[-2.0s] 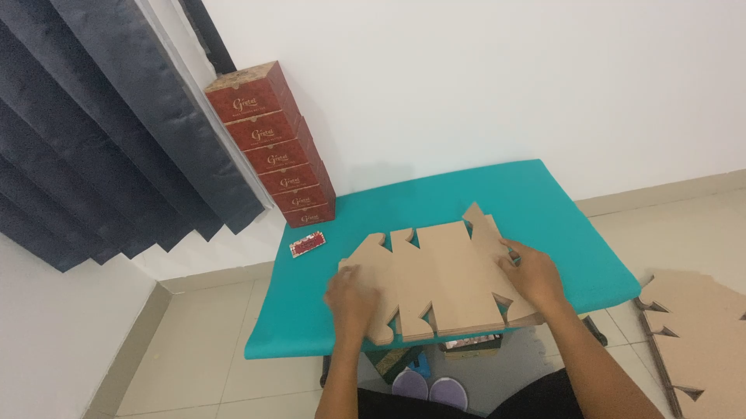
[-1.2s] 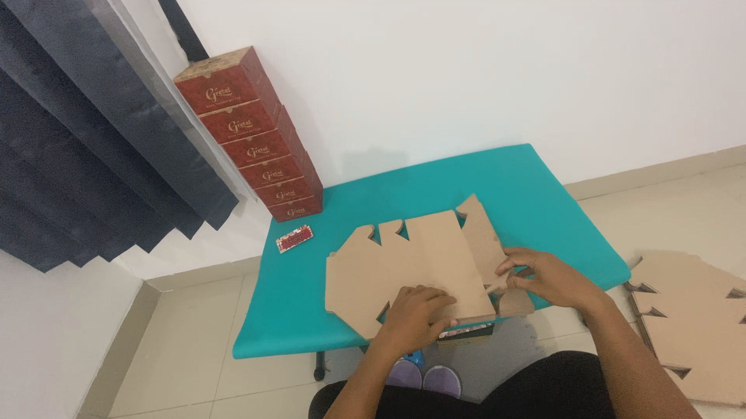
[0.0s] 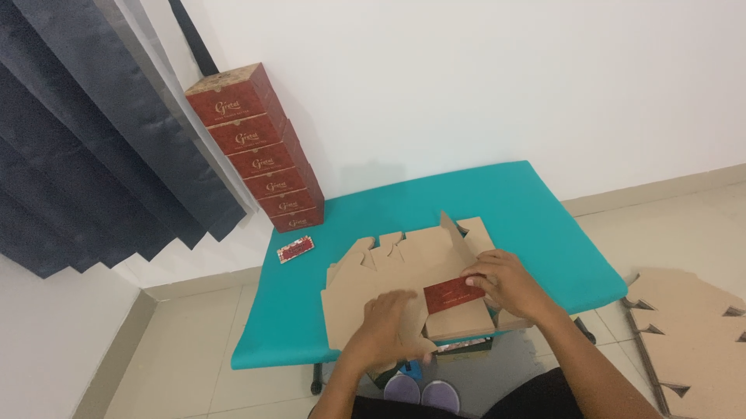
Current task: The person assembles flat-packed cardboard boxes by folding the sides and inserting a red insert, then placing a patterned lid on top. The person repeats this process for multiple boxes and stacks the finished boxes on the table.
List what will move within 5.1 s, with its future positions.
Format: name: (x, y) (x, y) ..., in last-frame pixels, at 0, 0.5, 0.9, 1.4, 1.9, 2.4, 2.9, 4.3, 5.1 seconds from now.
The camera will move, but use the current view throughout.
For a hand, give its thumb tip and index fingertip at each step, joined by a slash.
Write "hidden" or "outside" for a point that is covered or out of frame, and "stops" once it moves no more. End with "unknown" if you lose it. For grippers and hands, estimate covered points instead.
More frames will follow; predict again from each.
red cardboard box with patterned lid: (422, 277) (421, 274) (422, 271) (423, 268) (423, 264) (422, 264) (426, 260) (405, 265) (400, 262)
left hand: (433, 360)/(417, 296) (415, 286)/(413, 285) (428, 294)/(429, 287) (423, 291)/(427, 286) (427, 302)/(441, 276) (422, 304)/(434, 280) (425, 301)/(438, 279) (376, 302)/(378, 300) (383, 295)/(381, 280)
right hand: (466, 278)/(459, 275) (453, 281)/(447, 280) (448, 286)/(440, 289) (457, 288)/(448, 287) (453, 289)/(448, 281) (452, 294)/(449, 284) (454, 293)/(448, 280) (434, 304)/(419, 293) (405, 280)/(401, 279)

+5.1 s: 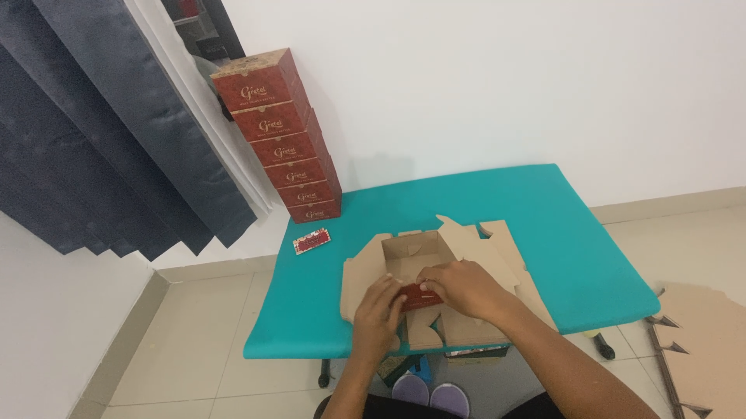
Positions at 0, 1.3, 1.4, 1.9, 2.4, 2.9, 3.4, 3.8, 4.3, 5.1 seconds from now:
red cardboard box with patterned lid: (422, 265) (427, 266) (428, 265) (429, 268) (442, 268) (437, 265) (449, 282) stops
left hand: (403, 298)/(402, 282) (414, 295)/(416, 285) (416, 295)/(417, 285) (428, 300)/(426, 284) (430, 286)/(436, 278) (393, 219)/(374, 222) (407, 267)/(403, 257) (418, 285)/(410, 273) (416, 290)/(407, 258) (304, 251)/(303, 242)
right hand: (426, 283)/(420, 283) (449, 279)/(443, 275) (444, 286)/(436, 283) (449, 291)/(442, 284) (496, 258)/(513, 240) (485, 231)/(490, 206) (490, 265)/(488, 252) (491, 277)/(487, 264) (494, 284)/(478, 248) (524, 288)/(515, 258)

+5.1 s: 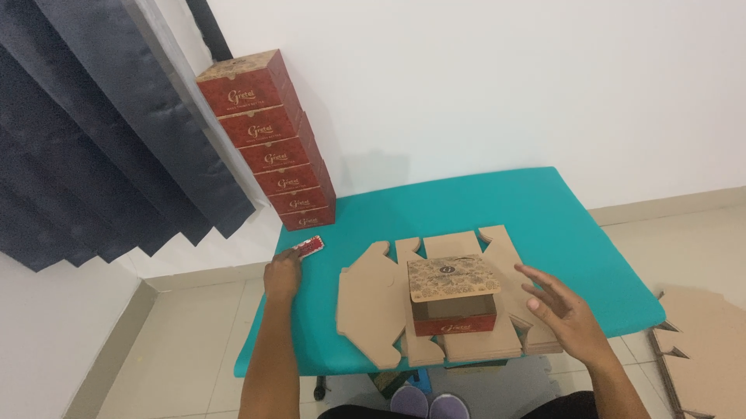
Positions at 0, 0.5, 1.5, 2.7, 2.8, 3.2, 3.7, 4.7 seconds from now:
small red insert card: (307, 248) (307, 246) (453, 328) (446, 312) hidden hidden hidden hidden
left hand: (298, 258)/(297, 249) (303, 259)/(302, 253) (444, 360)/(436, 346) (425, 308)/(408, 281) (424, 311)/(408, 282) (427, 313)/(421, 291) (427, 321)/(429, 300) (424, 313)/(406, 290)
right hand: (530, 301)/(520, 268) (528, 304)/(512, 280) (481, 334)/(480, 349) (496, 300)/(487, 273) (493, 303)/(481, 280) (495, 304)/(484, 282) (492, 306)/(483, 286) (488, 305)/(485, 280)

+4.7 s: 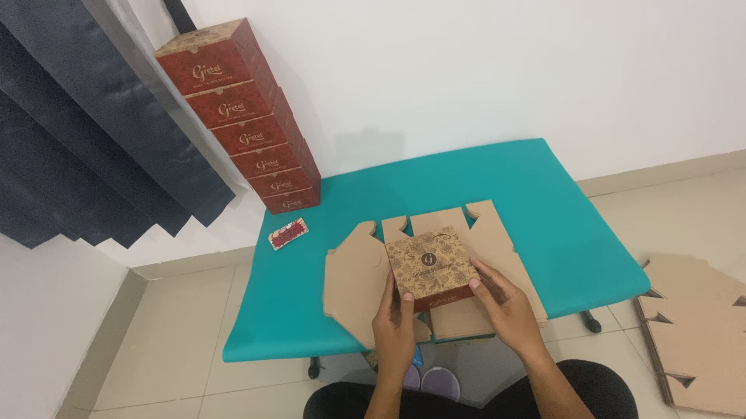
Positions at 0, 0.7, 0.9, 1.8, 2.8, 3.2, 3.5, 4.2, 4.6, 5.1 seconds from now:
red cardboard box with patterned lid: (432, 268) (367, 200) (351, 184) (340, 171) (341, 177) stops
red cardboard box with brown flaps: (375, 275) (375, 275) (375, 275) (375, 275) (439, 285) (432, 282) (435, 281) (448, 281) (448, 279) (438, 278)
left hand: (408, 295)/(391, 271) (334, 207)/(330, 199) (325, 188)/(322, 190) (330, 195)/(325, 197) (428, 352)/(427, 311) (407, 313)/(401, 300) (420, 299)/(417, 296) (438, 302)/(436, 296) (446, 307)/(444, 300) (448, 307)/(450, 300)
right hand: (473, 283)/(470, 259) (392, 206)/(404, 194) (372, 185)/(380, 177) (367, 170)/(375, 170) (474, 331)/(456, 318) (469, 281)/(460, 282) (452, 294)/(450, 301) (551, 360)/(512, 319) (481, 300)/(479, 291) (478, 302)/(455, 287)

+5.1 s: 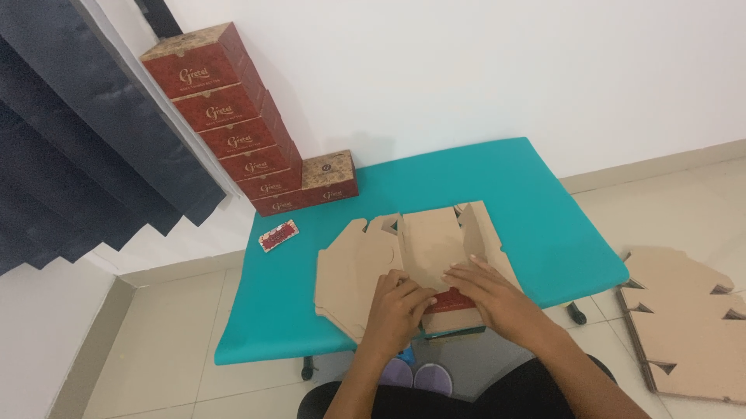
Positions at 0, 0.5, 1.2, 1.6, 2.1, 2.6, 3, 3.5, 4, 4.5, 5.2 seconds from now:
red cardboard box with brown flaps: (422, 261) (422, 261) (441, 261) (428, 253) (417, 262) (406, 251) (401, 250) (406, 251) (407, 253) (411, 253) (416, 254)
left hand: (437, 299)/(439, 292) (437, 298)/(437, 297) (431, 308)/(433, 278) (420, 311)/(437, 287) (395, 309)/(392, 314) (390, 303)/(388, 300) (387, 285)/(384, 282) (387, 280)/(383, 269) (394, 286)/(396, 281) (413, 292)/(413, 287) (411, 290)/(410, 287)
right hand: (466, 293)/(444, 279) (458, 301)/(443, 281) (455, 305)/(444, 267) (444, 311)/(432, 301) (449, 324)/(425, 305) (427, 267)/(419, 271) (419, 268)/(406, 267) (424, 263)/(409, 260) (428, 274)/(408, 269) (422, 274)/(408, 272) (447, 270)/(445, 265)

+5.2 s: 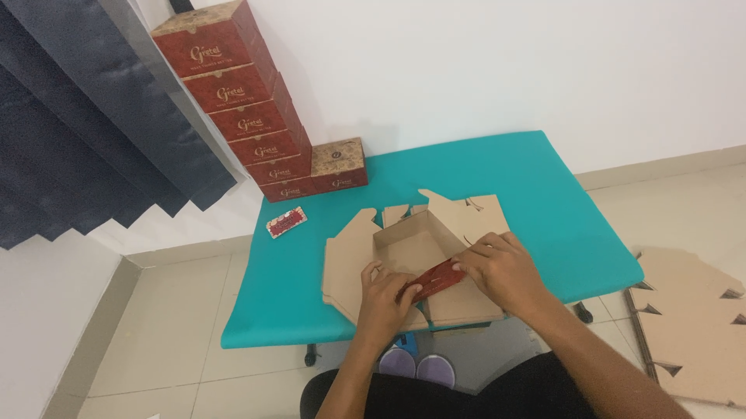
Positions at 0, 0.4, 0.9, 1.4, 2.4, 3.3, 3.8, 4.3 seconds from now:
small red insert card: (286, 221) (286, 221) (286, 221) (286, 221) (291, 220) (428, 238) (419, 265) (419, 265)
left hand: (419, 284)/(418, 281) (423, 285)/(420, 283) (366, 239)/(352, 228) (392, 240)/(378, 210) (288, 228)/(280, 216) (413, 241)/(416, 239) (372, 207)/(366, 209) (380, 257)/(378, 253)
right hand: (456, 265)/(454, 261) (451, 272)/(429, 263) (456, 261)/(449, 243) (474, 229)/(493, 200) (499, 195)/(502, 189) (510, 204)/(508, 198) (466, 203)/(468, 194) (470, 238)/(466, 236)

